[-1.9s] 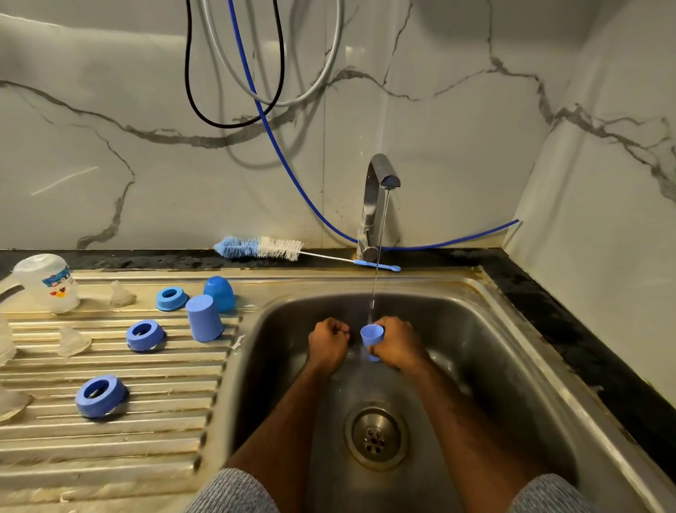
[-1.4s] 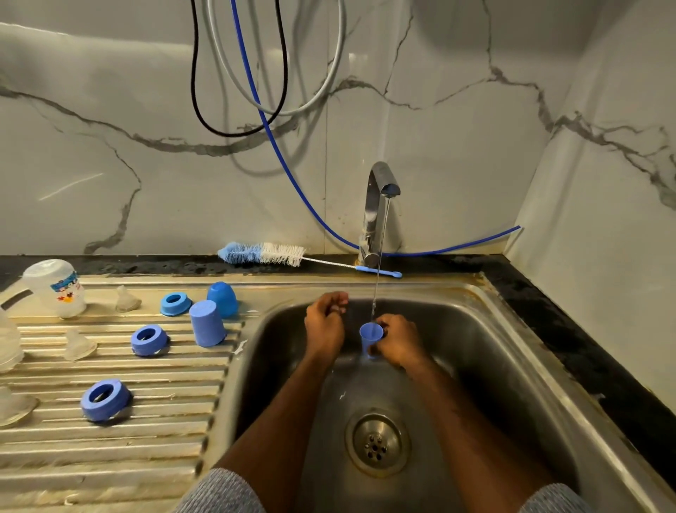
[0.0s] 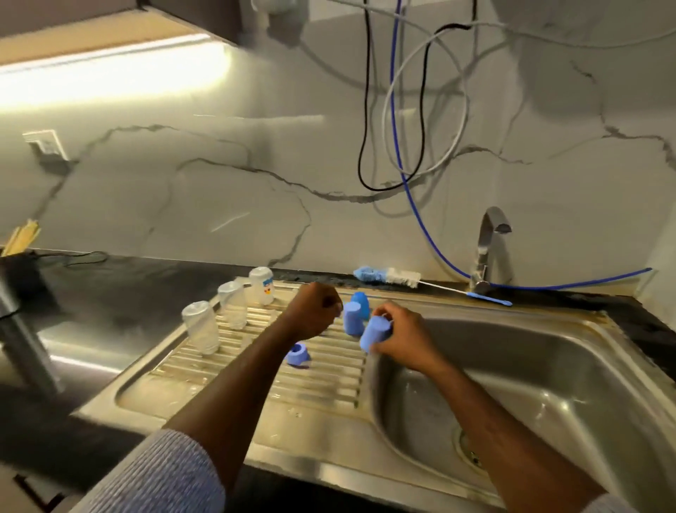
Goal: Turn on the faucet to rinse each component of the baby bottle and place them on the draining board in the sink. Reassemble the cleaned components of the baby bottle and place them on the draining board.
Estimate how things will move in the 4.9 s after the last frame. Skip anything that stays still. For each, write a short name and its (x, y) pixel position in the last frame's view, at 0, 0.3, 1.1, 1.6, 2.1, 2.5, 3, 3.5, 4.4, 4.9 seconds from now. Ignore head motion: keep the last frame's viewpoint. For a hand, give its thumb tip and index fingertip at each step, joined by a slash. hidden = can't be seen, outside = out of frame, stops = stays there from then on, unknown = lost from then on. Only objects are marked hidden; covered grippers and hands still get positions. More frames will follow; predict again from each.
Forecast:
periwinkle bottle cap: (375, 333) (333, 351) stops
sky-blue screw ring: (326, 305) (326, 305) (326, 305) (326, 305) (328, 304) (332, 268) (406, 316) (407, 320) stops
clear silicone nipple: hidden hidden hidden (299, 289) (385, 295) (391, 322) (408, 315) (407, 319) hidden hidden
left hand: (334, 309)/(334, 314) (278, 326)/(280, 328) (272, 298)/(275, 300) (271, 291)/(272, 293) (330, 305)/(326, 287) (338, 277)/(326, 263) (415, 325)/(405, 301) (414, 329)/(402, 304) (424, 329)/(411, 306) (418, 332)/(411, 311)
right hand: (372, 351)/(374, 324) (328, 367)/(329, 334) (306, 283)/(300, 283) (294, 287)/(289, 284) (377, 298)/(379, 289) (385, 321)/(380, 316) (409, 329)/(412, 313) (412, 329)/(409, 315) (414, 313)/(419, 313) (412, 314)/(414, 316)

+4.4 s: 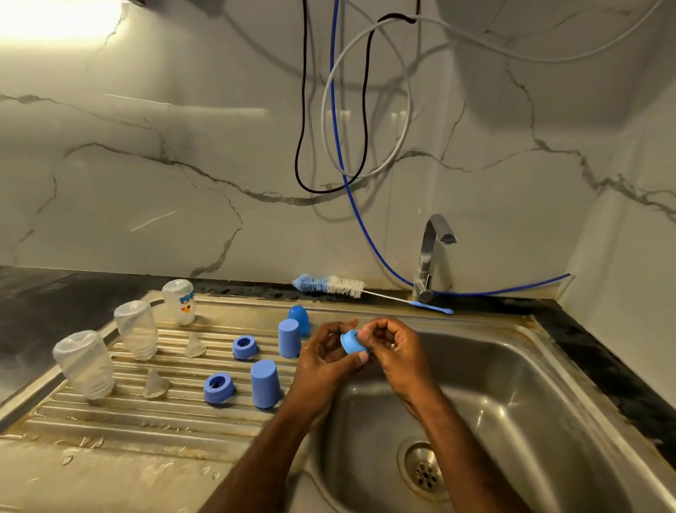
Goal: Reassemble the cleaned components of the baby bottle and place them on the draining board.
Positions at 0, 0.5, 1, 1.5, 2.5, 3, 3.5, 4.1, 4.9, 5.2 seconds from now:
sky-blue screw ring: (353, 342) (349, 345) (357, 356) (353, 356) (355, 356) (350, 354) (352, 359) (354, 359) (355, 358) (354, 350)
left hand: (368, 354)/(354, 326) (362, 356)/(354, 331) (358, 352)/(365, 337) (345, 340)/(363, 338) (350, 342)/(365, 338) (353, 349)/(358, 335) (346, 335)/(363, 345) (351, 344)/(364, 345) (358, 354)/(357, 338) (353, 345)/(355, 335)
right hand: (358, 333)/(362, 332) (355, 335)/(357, 337) (361, 345)/(354, 337) (357, 352)/(358, 345) (360, 352)/(360, 343) (357, 364)/(361, 328) (361, 357)/(356, 336) (360, 359)/(355, 342) (363, 362)/(361, 343) (360, 353)/(366, 347)

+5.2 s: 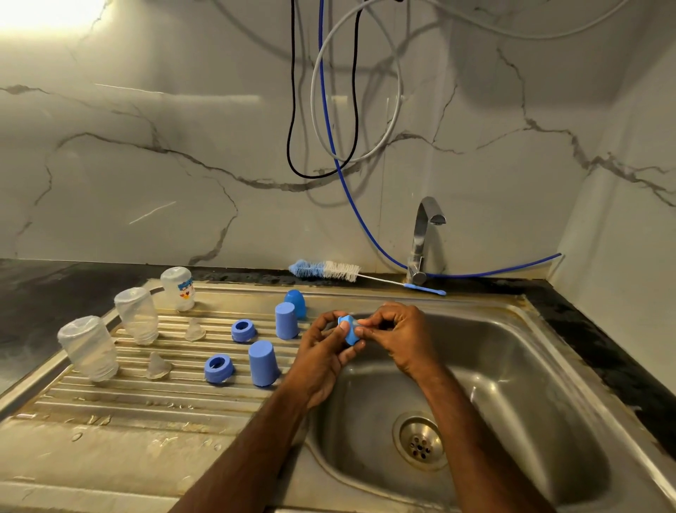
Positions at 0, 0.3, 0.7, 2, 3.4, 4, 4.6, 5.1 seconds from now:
sky-blue screw ring: (348, 329) (348, 331) (352, 334) (220, 296) (396, 319) (393, 335) (406, 342) (400, 322)
clear silicone nipple: hidden (360, 321) hidden (226, 286) (412, 312) (411, 329) (412, 319) (413, 311)
small baby bottle with cartoon print: (179, 288) (179, 288) (179, 288) (176, 286) (376, 328) (372, 340) (385, 346) (384, 347)
left hand: (346, 325)/(348, 315) (338, 320)/(350, 317) (342, 324)/(355, 319) (189, 287)/(188, 260) (392, 341)/(377, 306) (385, 354)/(378, 313) (397, 362)/(391, 321) (391, 331)/(395, 333)
right hand: (353, 332)/(359, 325) (356, 333)/(353, 312) (358, 325)/(355, 318) (212, 300)/(221, 282) (399, 316)/(401, 305) (394, 332)/(396, 324) (400, 310)/(405, 343) (407, 321)/(396, 300)

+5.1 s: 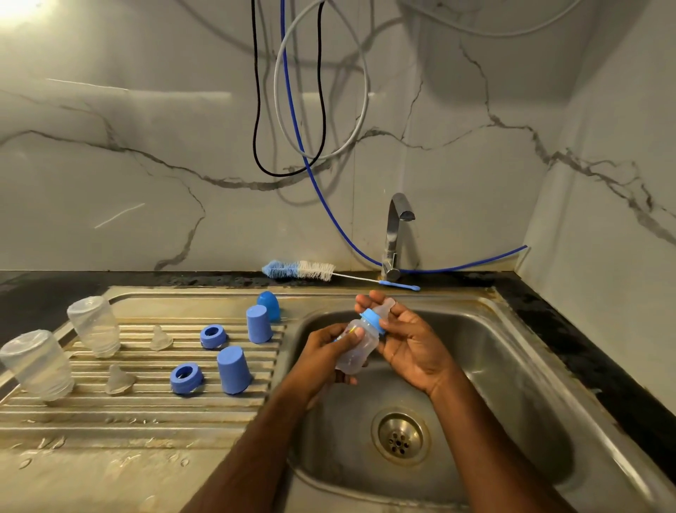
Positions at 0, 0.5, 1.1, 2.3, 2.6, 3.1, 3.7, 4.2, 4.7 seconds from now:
sky-blue screw ring: (373, 320) (369, 314) (365, 311) (250, 268) (220, 283) (232, 279) (350, 323) (338, 323) (333, 327)
clear silicone nipple: (386, 308) (381, 300) (377, 298) (264, 254) (235, 275) (247, 268) (361, 312) hidden hidden
small baby bottle with cartoon print: (356, 347) (353, 342) (350, 340) (235, 283) (205, 296) (217, 292) (333, 338) (324, 337) (323, 340)
bright blue dome cap: (268, 305) (268, 305) (268, 305) (268, 305) (267, 303) (291, 283) (370, 297) (346, 313) (341, 319)
left hand: (363, 330)/(368, 332) (345, 315)/(367, 332) (342, 314)/(378, 335) (260, 291)/(235, 272) (223, 307)/(196, 281) (237, 301)/(211, 276) (359, 348)/(340, 318) (347, 345)/(326, 318) (342, 346)/(321, 319)
right hand: (379, 318)/(369, 297) (381, 307)/(361, 300) (373, 305)/(358, 297) (308, 311)/(298, 298) (280, 301)/(260, 284) (292, 285)/(299, 272) (381, 294)/(381, 283) (348, 312)/(353, 297) (339, 320)/(346, 304)

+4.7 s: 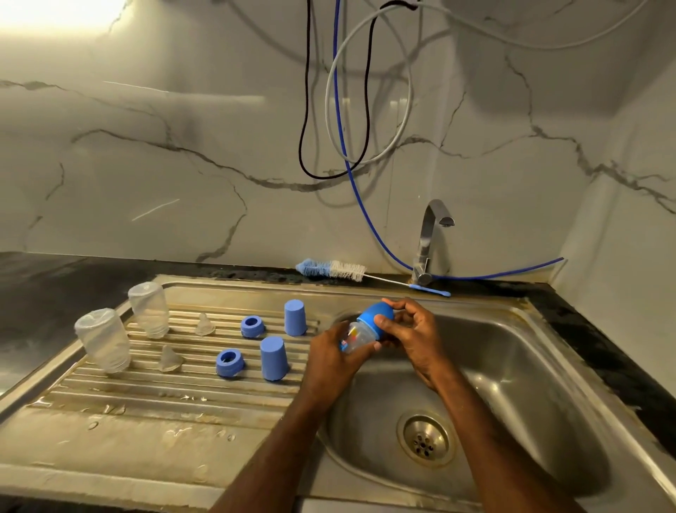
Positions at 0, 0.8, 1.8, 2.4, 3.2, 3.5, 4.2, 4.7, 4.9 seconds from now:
small baby bottle with cartoon print: (357, 336) (264, 284) (193, 285) stops
bright blue dome cap: (377, 317) (276, 247) (189, 258) stops
clear silicone nipple: (204, 325) (204, 325) (204, 325) (204, 324) (319, 284) (361, 317) (367, 317) (366, 328) (368, 327)
periwinkle screw ring: (254, 328) (254, 328) (254, 328) (254, 328) (247, 293) (325, 270) (366, 319) (360, 329) (364, 331)
left hand: (378, 343)/(358, 316) (234, 269)/(228, 279) (133, 272)/(134, 270) (171, 268)/(176, 255) (253, 302)/(244, 286) (333, 284)/(323, 263) (378, 325)/(371, 306) (374, 334)/(372, 314) (379, 337)/(376, 315)
right hand: (375, 318)/(382, 304) (268, 266)/(281, 234) (184, 273)/(193, 244) (200, 323)/(199, 317) (307, 289)/(310, 281) (354, 318)/(353, 307) (370, 333)/(370, 313) (367, 329)/(361, 313) (373, 328)/(371, 320)

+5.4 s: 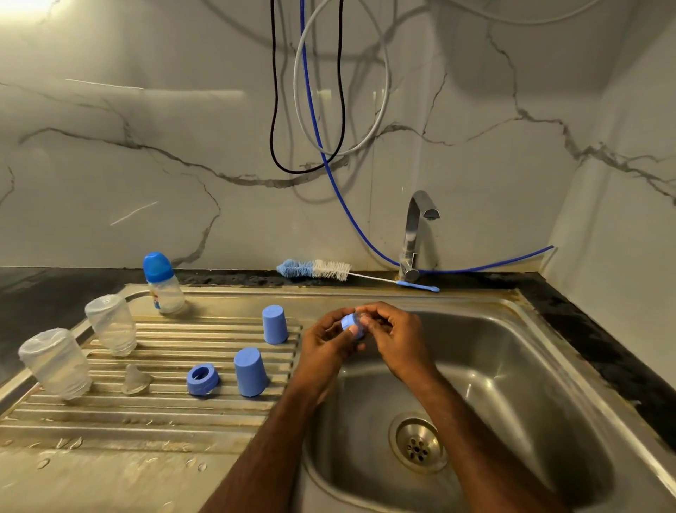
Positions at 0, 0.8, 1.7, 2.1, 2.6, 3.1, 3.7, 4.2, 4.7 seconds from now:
clear silicone nipple: (357, 328) (365, 323) hidden hidden hidden (370, 325) (371, 325) (371, 326) (348, 334)
periwinkle screw ring: (352, 325) (357, 328) (356, 325) (360, 336) (359, 330) (356, 334) (359, 335) (360, 335) (360, 328)
left hand: (358, 329)/(357, 313) (346, 322)/(360, 316) (365, 334)/(362, 312) (356, 323)/(373, 330) (365, 336)/(368, 320) (350, 317)/(370, 326) (361, 334)/(369, 321) (352, 321)/(370, 333) (340, 338)/(344, 324)
right hand: (364, 318)/(358, 312) (366, 322)/(367, 316) (366, 329)/(363, 317) (368, 333)/(366, 319) (369, 332)/(367, 320) (368, 337)/(364, 315) (368, 334)/(366, 323) (360, 345)/(361, 317) (354, 335)/(357, 318)

